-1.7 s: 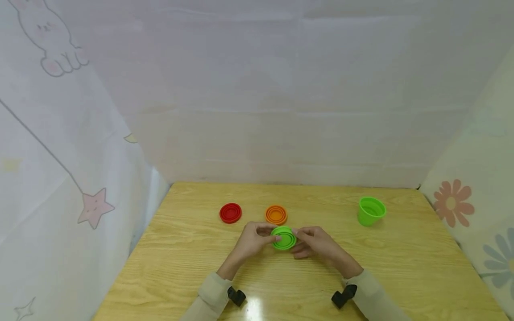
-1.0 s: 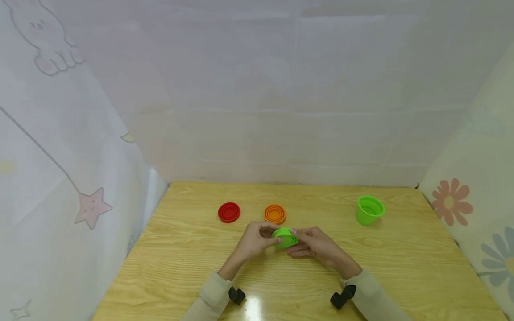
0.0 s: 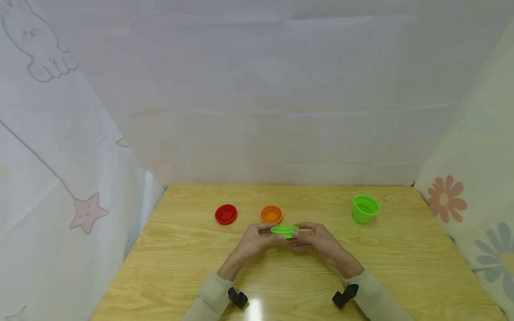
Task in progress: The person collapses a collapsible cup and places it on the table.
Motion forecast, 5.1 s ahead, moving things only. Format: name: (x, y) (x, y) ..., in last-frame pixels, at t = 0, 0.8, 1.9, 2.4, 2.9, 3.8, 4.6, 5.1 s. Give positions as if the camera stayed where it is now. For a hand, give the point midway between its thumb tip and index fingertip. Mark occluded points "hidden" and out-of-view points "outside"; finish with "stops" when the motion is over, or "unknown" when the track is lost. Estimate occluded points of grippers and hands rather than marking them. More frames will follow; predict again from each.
green collapsible cup: (285, 232) (287, 235) (286, 235) (295, 230) (311, 220) (315, 216) stops
left hand: (275, 231) (277, 233) (271, 231) (280, 226) (296, 217) (302, 213) (302, 205) (330, 202)
right hand: (286, 230) (288, 231) (292, 229) (299, 225) (314, 214) (321, 211) (322, 212) (356, 197)

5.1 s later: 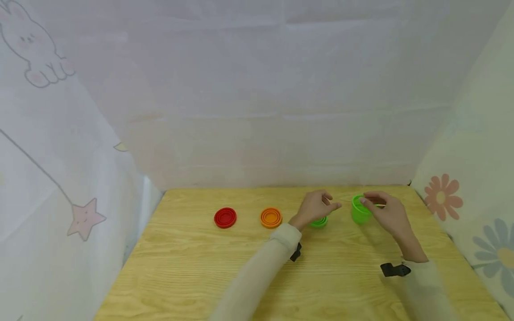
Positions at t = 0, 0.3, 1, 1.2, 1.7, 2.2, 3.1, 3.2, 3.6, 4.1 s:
green collapsible cup: (361, 210) (361, 210) (363, 208) (363, 208) (359, 206) (345, 205) (297, 226) (295, 228) (294, 232) (292, 237)
left hand: (330, 202) (342, 201) (354, 209) (354, 210) (350, 206) (335, 206) (286, 226) (285, 228) (284, 231) (283, 233)
right hand: (355, 197) (381, 195) (368, 209) (365, 209) (361, 205) (347, 204) (299, 226) (297, 227) (295, 229) (293, 226)

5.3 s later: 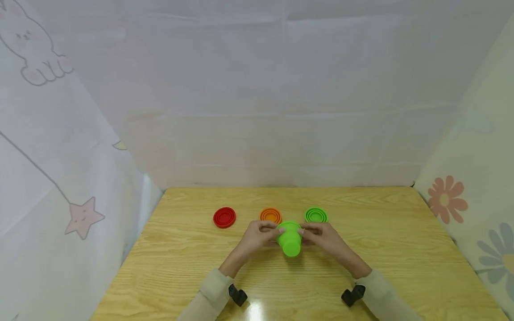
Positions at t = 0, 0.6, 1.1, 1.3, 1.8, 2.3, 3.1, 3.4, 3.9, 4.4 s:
green collapsible cup: (290, 239) (290, 241) (289, 242) (287, 242) (282, 241) (286, 239) (288, 238) (288, 248) (290, 253) (284, 236)
left hand: (276, 230) (277, 234) (274, 238) (274, 236) (268, 234) (270, 236) (272, 231) (272, 233) (276, 242) (269, 233)
right hand: (291, 230) (290, 234) (291, 237) (289, 237) (285, 238) (288, 235) (289, 232) (285, 241) (285, 239) (292, 228)

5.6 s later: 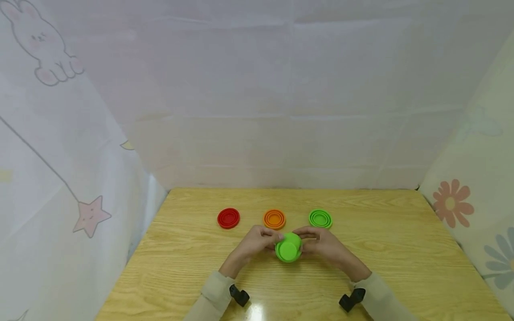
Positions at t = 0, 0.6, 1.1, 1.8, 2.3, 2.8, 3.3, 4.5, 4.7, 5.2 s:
left hand: (277, 238) (280, 240) (282, 240) (282, 243) (283, 245) (283, 246) (282, 240) (283, 242) (283, 243) (283, 248)

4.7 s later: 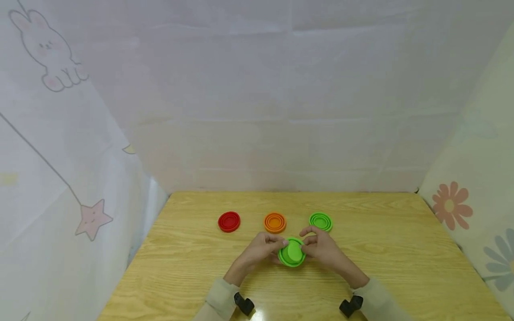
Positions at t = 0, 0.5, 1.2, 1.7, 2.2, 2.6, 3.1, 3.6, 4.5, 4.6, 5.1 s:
green collapsible cup: (292, 252) (292, 256) (293, 249) (295, 248) (293, 244) (296, 245) (295, 254) (292, 240) (292, 252) (292, 251) (294, 239)

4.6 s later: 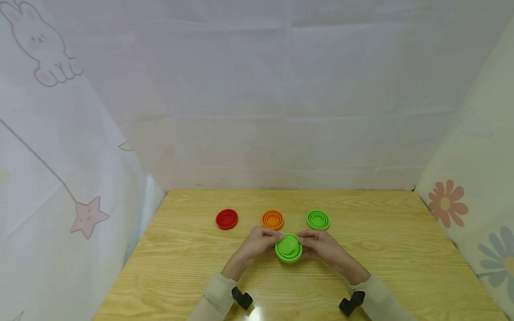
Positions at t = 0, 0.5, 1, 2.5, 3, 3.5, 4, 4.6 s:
green collapsible cup: (289, 249) (292, 237) (290, 250) (294, 251) (294, 248) (293, 245) (293, 244) (297, 241)

